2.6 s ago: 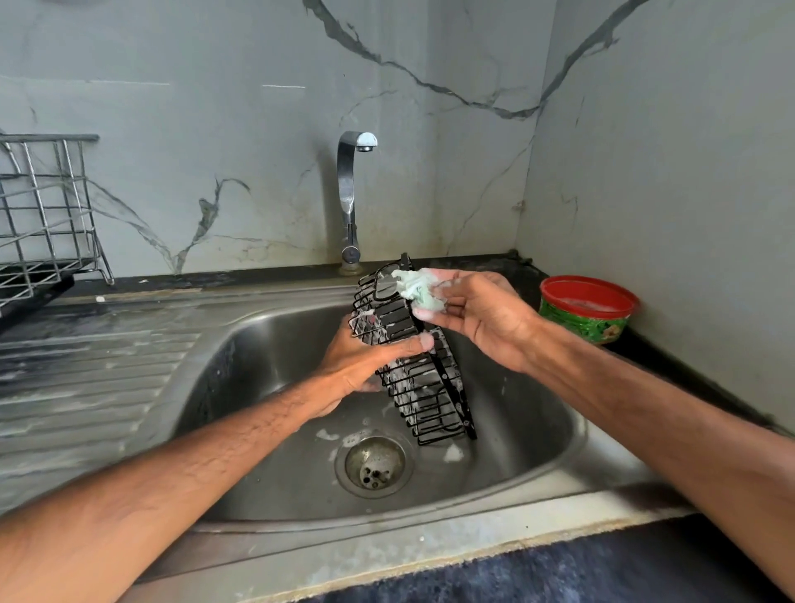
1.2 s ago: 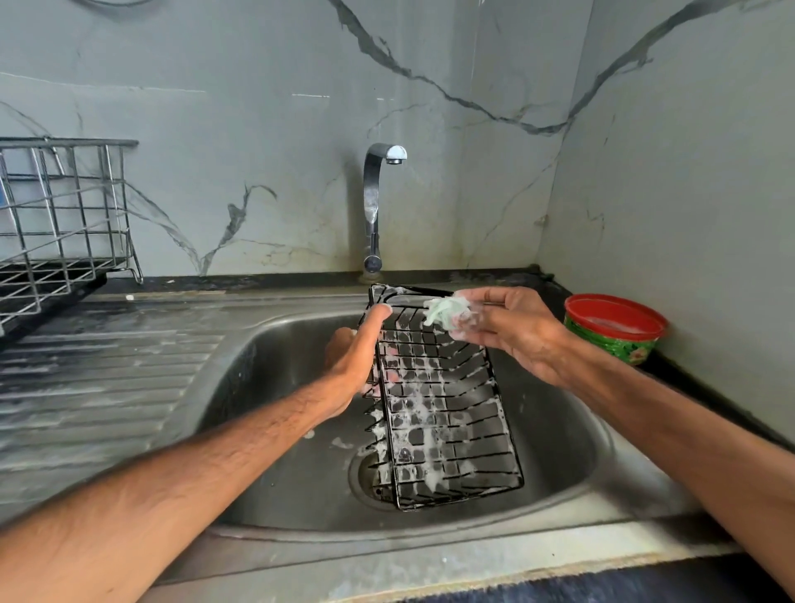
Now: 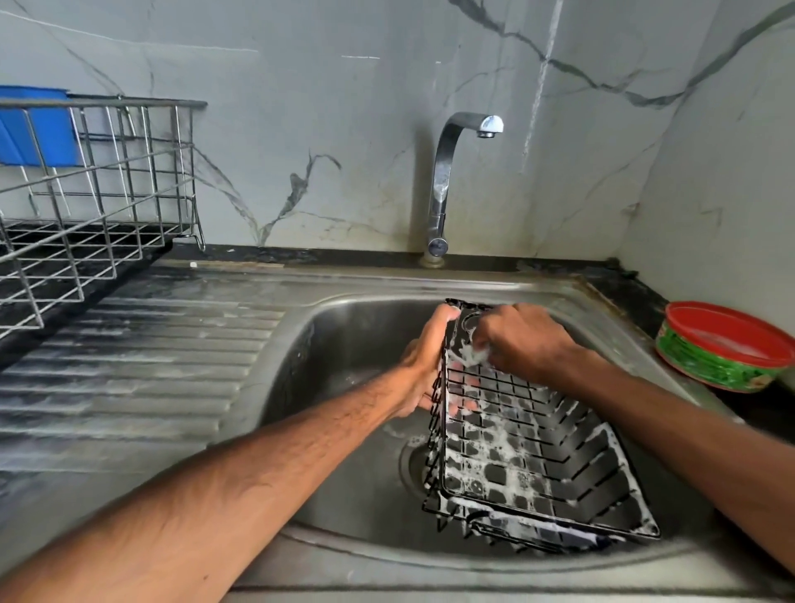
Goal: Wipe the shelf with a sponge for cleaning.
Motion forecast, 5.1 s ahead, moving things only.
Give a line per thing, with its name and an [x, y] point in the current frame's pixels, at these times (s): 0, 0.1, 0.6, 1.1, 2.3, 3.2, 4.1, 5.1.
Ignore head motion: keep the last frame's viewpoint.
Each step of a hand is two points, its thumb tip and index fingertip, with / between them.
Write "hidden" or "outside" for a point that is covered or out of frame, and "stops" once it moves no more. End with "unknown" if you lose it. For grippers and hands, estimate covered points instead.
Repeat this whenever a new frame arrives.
black wire shelf basket: [522, 441] [520, 440] [518, 440] [512, 432] [504, 432] [505, 417] [484, 401] [485, 398]
soapy pale green sponge: [475, 349] [465, 328] [468, 324] [493, 355] [486, 338] [492, 326] [512, 324] [502, 341]
left hand: [465, 294]/[461, 332] [465, 292]/[466, 332] [468, 294]/[461, 329] [457, 286]/[445, 322] [443, 301]/[431, 326] [439, 293]/[436, 343] [450, 293]/[424, 340] [458, 293]/[427, 339]
right hand: [483, 345]/[472, 339] [479, 322]/[470, 321] [473, 314]/[472, 313] [509, 337]/[497, 325] [492, 331]/[487, 327] [515, 330]/[501, 315] [546, 329]/[520, 318] [521, 345]/[521, 335]

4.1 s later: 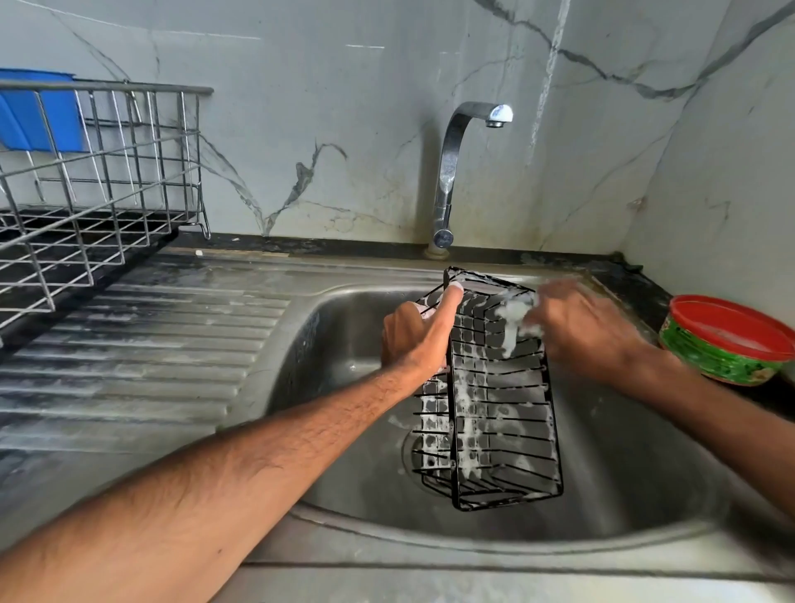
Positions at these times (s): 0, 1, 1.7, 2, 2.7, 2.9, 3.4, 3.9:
soapy pale green sponge: [517, 316] [506, 333] [505, 346] [507, 422] [495, 380] [492, 393] [496, 400] [500, 401]
left hand: [456, 284]/[429, 331] [464, 284]/[432, 329] [458, 285]/[434, 331] [460, 288]/[435, 335] [479, 296]/[447, 322] [477, 298]/[445, 322] [478, 300]/[445, 321] [469, 296]/[432, 308]
right hand: [550, 321]/[525, 310] [526, 337]/[525, 327] [532, 333]/[520, 342] [532, 402]/[526, 415] [504, 365]/[486, 352] [503, 372]/[495, 373] [509, 375]/[501, 379] [515, 385]/[508, 382]

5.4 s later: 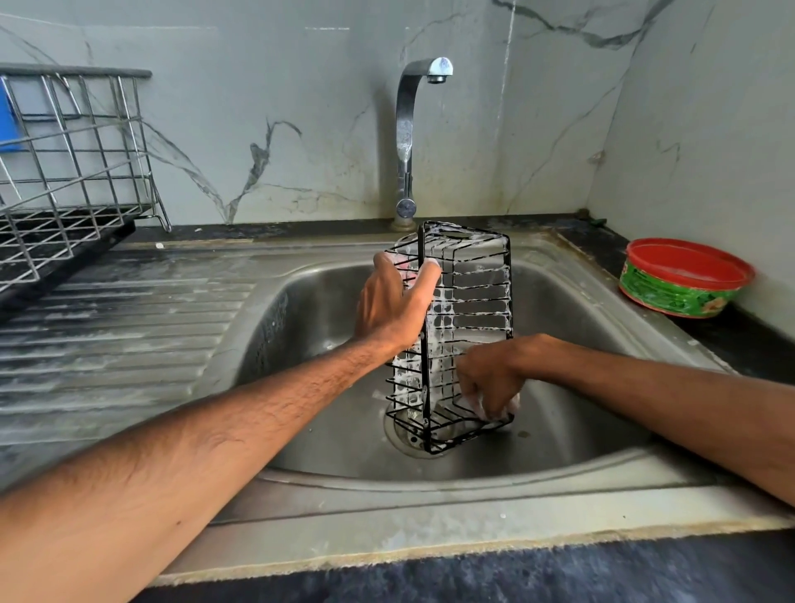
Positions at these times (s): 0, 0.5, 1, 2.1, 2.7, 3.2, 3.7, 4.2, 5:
black wire shelf basket: [452, 336] [456, 336] [455, 337] [496, 343] [493, 350] [492, 347] [492, 347] [500, 348] [490, 341]
soapy pale green sponge: [489, 405] [482, 387] [441, 344] [449, 277] [450, 281] [439, 320] [451, 365] [463, 294] [470, 349]
left hand: [435, 259]/[405, 276] [439, 261]/[406, 276] [432, 259]/[406, 274] [443, 277]/[460, 287] [442, 283]/[454, 287] [440, 243]/[456, 274] [434, 251]/[439, 256] [447, 250]/[448, 258] [451, 264]/[448, 272]
right hand: [495, 405]/[490, 410] [500, 385]/[488, 389] [465, 342]/[441, 336] [466, 287]/[449, 262] [460, 283]/[463, 284] [444, 318]/[442, 318] [453, 361]/[451, 366] [465, 286]/[469, 292] [478, 342]/[470, 343]

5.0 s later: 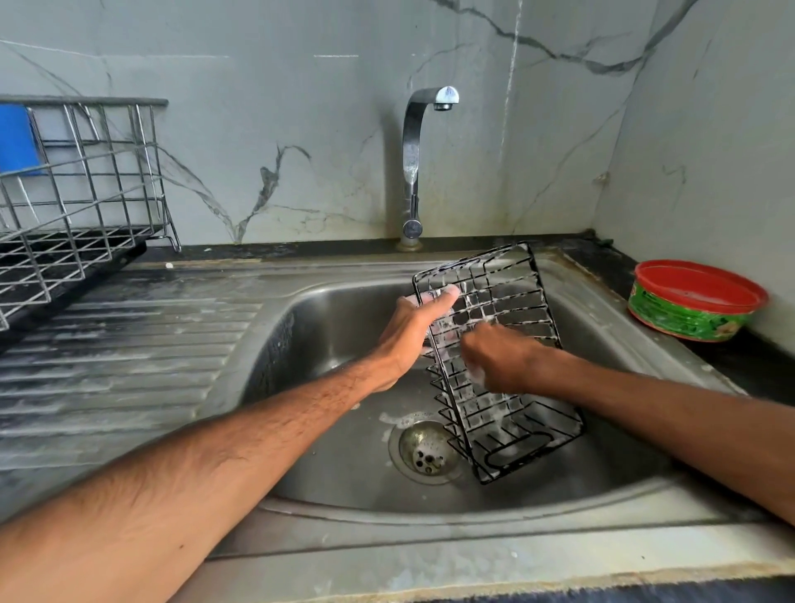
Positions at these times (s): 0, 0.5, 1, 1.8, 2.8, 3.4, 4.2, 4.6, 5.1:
black wire shelf basket: [497, 363] [492, 362] [493, 362] [478, 348] [472, 342] [479, 334] [483, 282] [475, 287] [466, 290]
soapy pale green sponge: [476, 370] [446, 359] [443, 368] [481, 392] [478, 393] [479, 396] [453, 361] [460, 386] [472, 365]
left hand: [456, 285]/[454, 293] [456, 287]/[443, 296] [461, 285]/[453, 294] [450, 283]/[424, 287] [454, 328]/[405, 286] [465, 364]/[393, 296] [450, 317]/[429, 301] [445, 324]/[421, 292] [444, 318]/[419, 295]
right hand: [485, 363]/[476, 364] [453, 357]/[438, 355] [448, 364]/[435, 362] [499, 386]/[491, 381] [497, 397]/[485, 389] [495, 390]/[484, 384] [459, 358]/[440, 352] [471, 381]/[448, 376] [488, 353]/[466, 349]

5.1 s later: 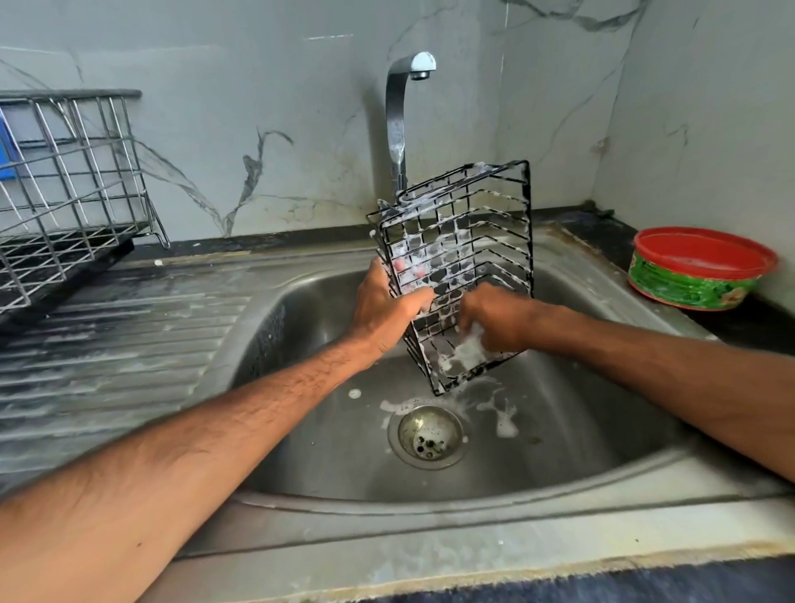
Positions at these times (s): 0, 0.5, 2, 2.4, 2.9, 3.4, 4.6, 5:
black wire shelf basket: [457, 271] [441, 269] [452, 299] [463, 300] [474, 366] [462, 373] [457, 307] [451, 287]
soapy pale green sponge: [470, 348] [471, 337] [468, 264] [461, 262] [452, 345] [453, 344] [455, 365] [482, 321]
left hand: [435, 302]/[410, 279] [431, 293]/[389, 272] [403, 284]/[414, 308] [373, 267]/[375, 280] [432, 282]/[441, 302] [428, 353]/[417, 349] [432, 327]/[415, 292] [429, 312]/[406, 310]
right hand: [485, 335]/[462, 332] [482, 318]/[471, 309] [493, 270]/[479, 260] [495, 265]/[478, 255] [471, 328]/[440, 317] [467, 329]/[440, 320] [457, 358]/[445, 362] [501, 299]/[482, 296]

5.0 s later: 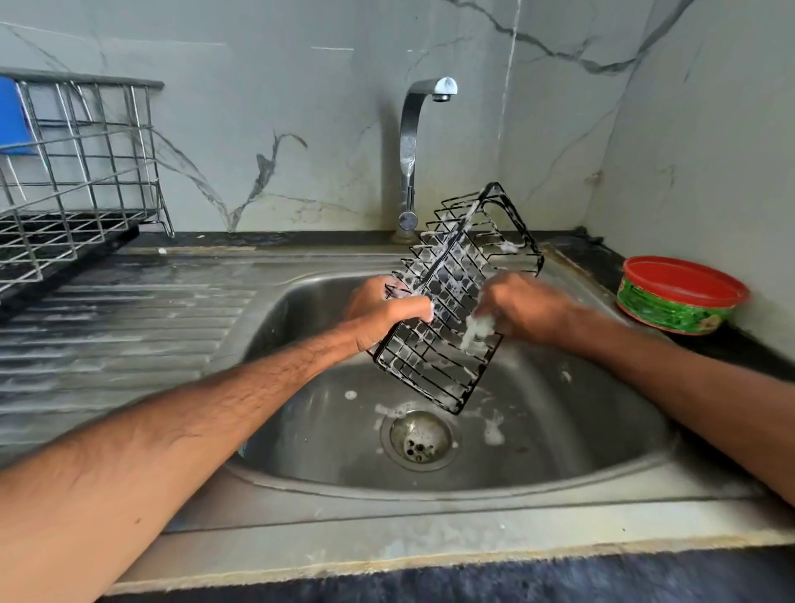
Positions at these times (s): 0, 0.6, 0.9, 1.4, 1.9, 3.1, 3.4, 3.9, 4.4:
black wire shelf basket: [455, 296] [458, 293] [452, 290] [469, 311] [466, 299] [457, 301] [461, 268] [471, 274] [471, 280]
soapy pale green sponge: [478, 331] [442, 369] [448, 364] [482, 327] [450, 392] [472, 337] [518, 247] [639, 261] [648, 279]
left hand: [433, 317]/[408, 315] [433, 312]/[412, 305] [429, 308]/[405, 312] [444, 322]/[417, 329] [441, 316]/[422, 318] [431, 315]/[414, 314] [433, 294]/[418, 298] [441, 293]/[427, 289] [442, 298]/[426, 292]
right hand: [498, 311]/[480, 308] [458, 363]/[446, 365] [458, 354]/[444, 354] [492, 315]/[484, 314] [461, 389]/[441, 394] [492, 332]/[470, 332] [550, 253]/[529, 239] [677, 263]/[647, 257] [661, 286]/[642, 284]

